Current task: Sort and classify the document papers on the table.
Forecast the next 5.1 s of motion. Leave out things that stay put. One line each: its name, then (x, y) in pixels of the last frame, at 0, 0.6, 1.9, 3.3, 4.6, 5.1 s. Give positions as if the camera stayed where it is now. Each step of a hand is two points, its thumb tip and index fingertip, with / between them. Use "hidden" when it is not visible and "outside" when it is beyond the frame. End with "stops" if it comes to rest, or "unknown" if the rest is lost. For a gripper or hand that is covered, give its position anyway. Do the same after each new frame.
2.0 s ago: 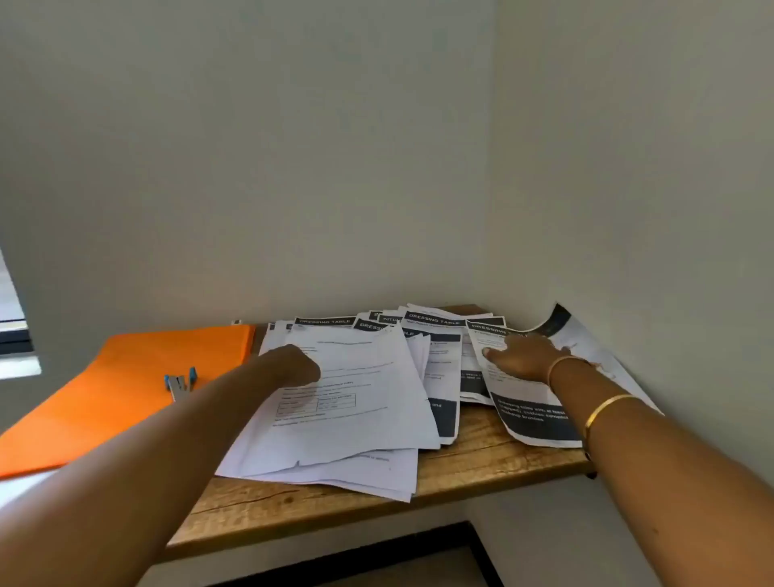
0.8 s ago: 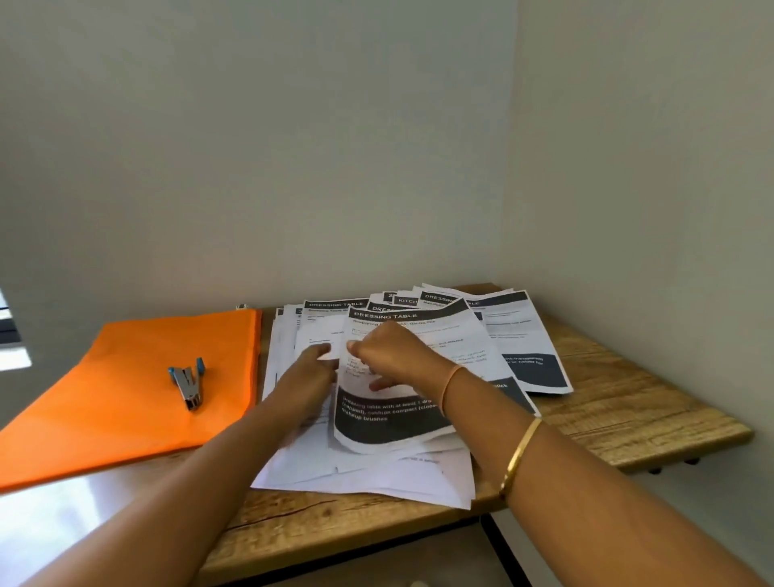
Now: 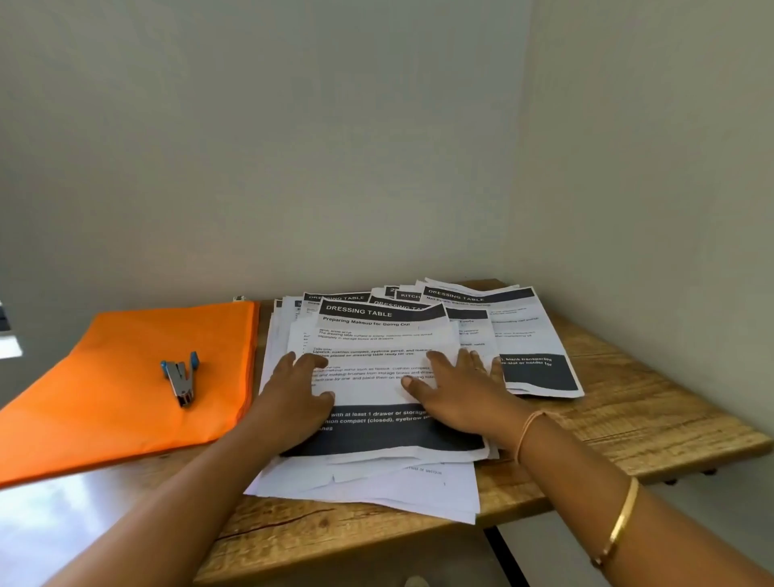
stack of printed papers: (381, 405) (397, 384) (478, 349) (376, 355) (375, 225) (375, 239)
Dressing Table makeup sheet: (385, 378) (391, 351) (478, 323) (363, 327) (379, 209) (380, 244)
left hand: (335, 385)/(328, 349) (312, 356)/(299, 332) (412, 338)/(385, 322) (316, 338)/(304, 328) (314, 247)/(296, 234) (315, 244)/(287, 223)
right hand: (405, 376)/(426, 350) (465, 347)/(451, 335) (522, 325)/(530, 306) (410, 318)/(425, 301) (424, 254)/(429, 249) (425, 249)/(434, 239)

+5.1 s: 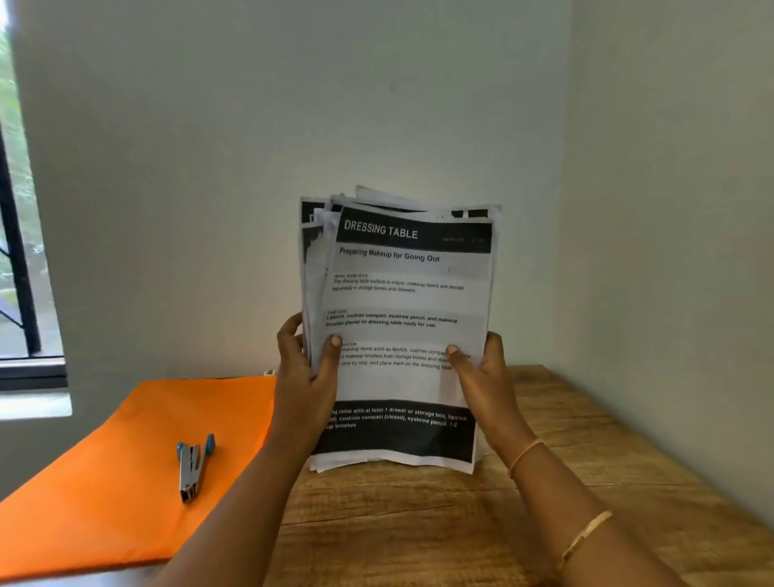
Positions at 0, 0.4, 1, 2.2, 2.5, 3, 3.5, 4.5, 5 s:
stack of printed papers: (397, 333) (395, 333) (410, 328) (400, 335) (397, 388) (399, 376) (406, 382) (355, 401) (362, 400)
Dressing Table makeup sheet: (404, 336) (401, 340) (416, 331) (405, 340) (399, 388) (404, 371) (416, 359) (485, 428) (546, 414)
left hand: (336, 335)/(311, 313) (341, 345)/(315, 319) (350, 362)/(339, 354) (345, 369)/(341, 355) (354, 408)/(354, 388) (363, 408)/(347, 380) (352, 381)/(353, 374) (302, 389)/(304, 384) (298, 389)/(299, 384)
right hand: (453, 342)/(463, 331) (456, 343)/(463, 330) (469, 352)/(469, 342) (461, 369)/(458, 356) (458, 391)/(452, 379) (461, 387)/(455, 373) (473, 380)/(464, 372) (424, 432)/(453, 419) (495, 425)/(511, 402)

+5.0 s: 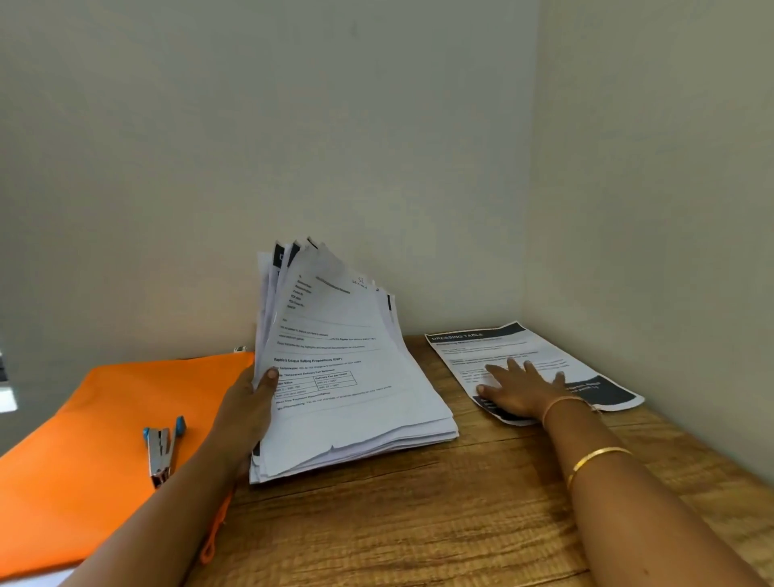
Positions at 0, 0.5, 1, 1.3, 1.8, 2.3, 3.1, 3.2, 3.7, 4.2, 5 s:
stack of printed papers: (341, 369) (341, 368) (343, 364) (351, 356) (350, 368) (352, 377) (255, 329) (256, 328) (217, 314) (262, 319) (312, 331)
white form with small table: (345, 363) (343, 362) (346, 354) (351, 350) (370, 313) (367, 298) (402, 353) (410, 361) (393, 388) (380, 392) (380, 418)
white sheet of text paragraphs: hidden hidden hidden hidden (365, 421) (361, 433) (262, 332) (261, 327) (225, 313) (268, 318) (318, 328)
left hand: (273, 363)/(273, 357) (272, 361)/(273, 357) (276, 356)/(276, 353) (286, 352)/(295, 350) (292, 358)/(292, 346) (320, 379)/(315, 369) (231, 371)/(210, 345) (219, 371)/(201, 343) (187, 361)/(166, 322) (237, 370)/(222, 344) (281, 375)/(271, 350)
right hand: (473, 384)/(488, 361) (469, 387)/(488, 368) (405, 345)/(427, 345) (411, 359)/(423, 348) (437, 334)/(428, 330) (440, 330)/(427, 331) (467, 364)/(454, 361) (466, 370)/(453, 369) (452, 372)/(446, 359) (388, 405)/(402, 388) (388, 354)/(388, 343)

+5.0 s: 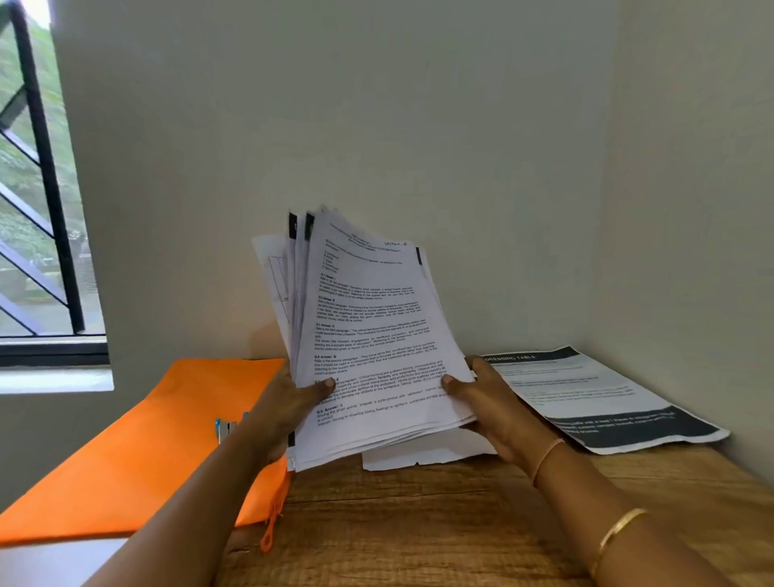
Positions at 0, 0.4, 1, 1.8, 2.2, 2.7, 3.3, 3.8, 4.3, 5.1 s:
stack of printed papers: (369, 345) (352, 372) (356, 375) (318, 354) (318, 351) (325, 353) (373, 361) (377, 364) (346, 349) (299, 329)
white sheet of text paragraphs: (375, 343) (361, 363) (372, 340) (471, 360) (459, 374) (435, 406) hidden hidden (430, 442) (430, 442)
white sheet of printed questions: hidden hidden hidden (325, 346) (327, 342) (332, 343) (380, 356) (388, 346) (447, 334) (448, 402)
Dressing Table spray-cleaning sheet: hidden hidden hidden hidden hidden hidden hidden hidden (348, 340) (297, 324)
left hand: (338, 384)/(330, 360) (329, 380)/(318, 364) (307, 370)/(304, 372) (269, 360)/(259, 360) (270, 361)/(264, 366) (276, 363)/(269, 367) (322, 363)/(324, 356) (332, 370)/(328, 359) (304, 355)/(301, 352) (259, 347)/(253, 351)
right hand: (441, 374)/(442, 362) (429, 382)/(421, 378) (442, 381)/(435, 388) (523, 389)/(521, 391) (507, 400)/(500, 405) (492, 415)/(498, 383) (438, 380)/(453, 379) (452, 376)/(460, 373) (518, 370)/(508, 381) (501, 393)/(506, 384)

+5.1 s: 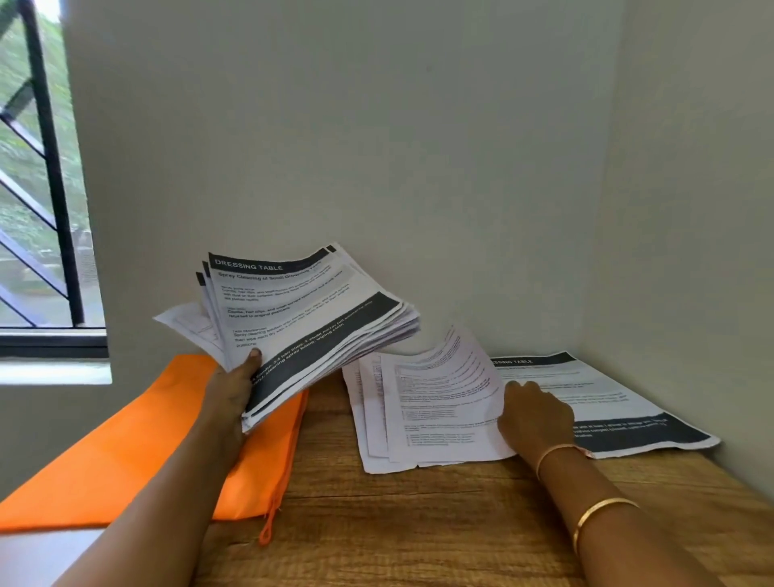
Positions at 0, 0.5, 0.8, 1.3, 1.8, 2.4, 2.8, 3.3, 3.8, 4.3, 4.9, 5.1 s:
stack of printed papers: (300, 327) (349, 334) (363, 341) (386, 352) (386, 364) (396, 369) (399, 370) (394, 365) (403, 358) (409, 346) (428, 364) (443, 367)
white sheet of printed questions: (445, 403) (448, 420) (456, 439) hidden hidden hidden hidden hidden hidden hidden hidden hidden
Dressing Table spray-cleaning sheet: (300, 322) (352, 331) (366, 334) (390, 340) (399, 333) (563, 400) (571, 401) (587, 394) (606, 404) stops
left hand: (261, 344)/(254, 348) (298, 350)/(296, 345) (311, 351)/(307, 345) (334, 355)/(330, 349) (337, 360)/(329, 352) (340, 363)/(334, 354) (344, 363)/(336, 354) (340, 361)/(330, 354) (351, 358)/(341, 349) (361, 375)/(360, 363) (349, 350)/(295, 309) (360, 339)/(331, 296)
right hand: (498, 395)/(503, 387) (494, 394)/(498, 370) (473, 353)/(463, 366) (459, 367)/(466, 375) (478, 368)/(485, 399) (614, 407)/(618, 404) (512, 377)/(544, 373) (543, 417)/(559, 404) (454, 372)/(457, 361) (469, 345)/(481, 316) (513, 354)/(513, 336) (532, 355)/(538, 331)

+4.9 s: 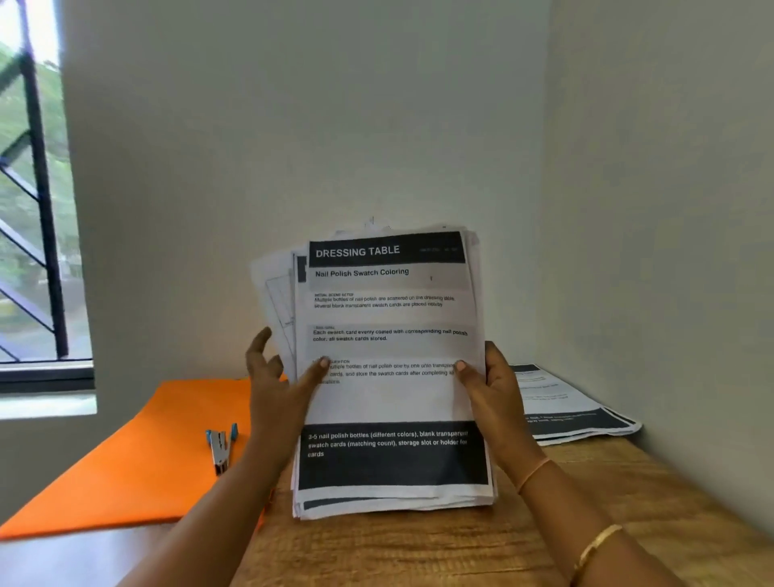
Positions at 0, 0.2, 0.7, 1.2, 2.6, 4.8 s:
stack of printed papers: (392, 369) (403, 371) (413, 360) (423, 385) (385, 377) (383, 378)
left hand: (326, 361)/(280, 329) (335, 351)/(310, 317) (339, 341)/(332, 326) (381, 384)/(369, 378) (377, 353)/(385, 366) (330, 364)/(354, 379)
right hand: (459, 358)/(458, 343) (471, 357)/(475, 338) (497, 326)/(494, 295) (487, 355)/(489, 338) (394, 353)/(387, 353) (434, 377)/(430, 350)

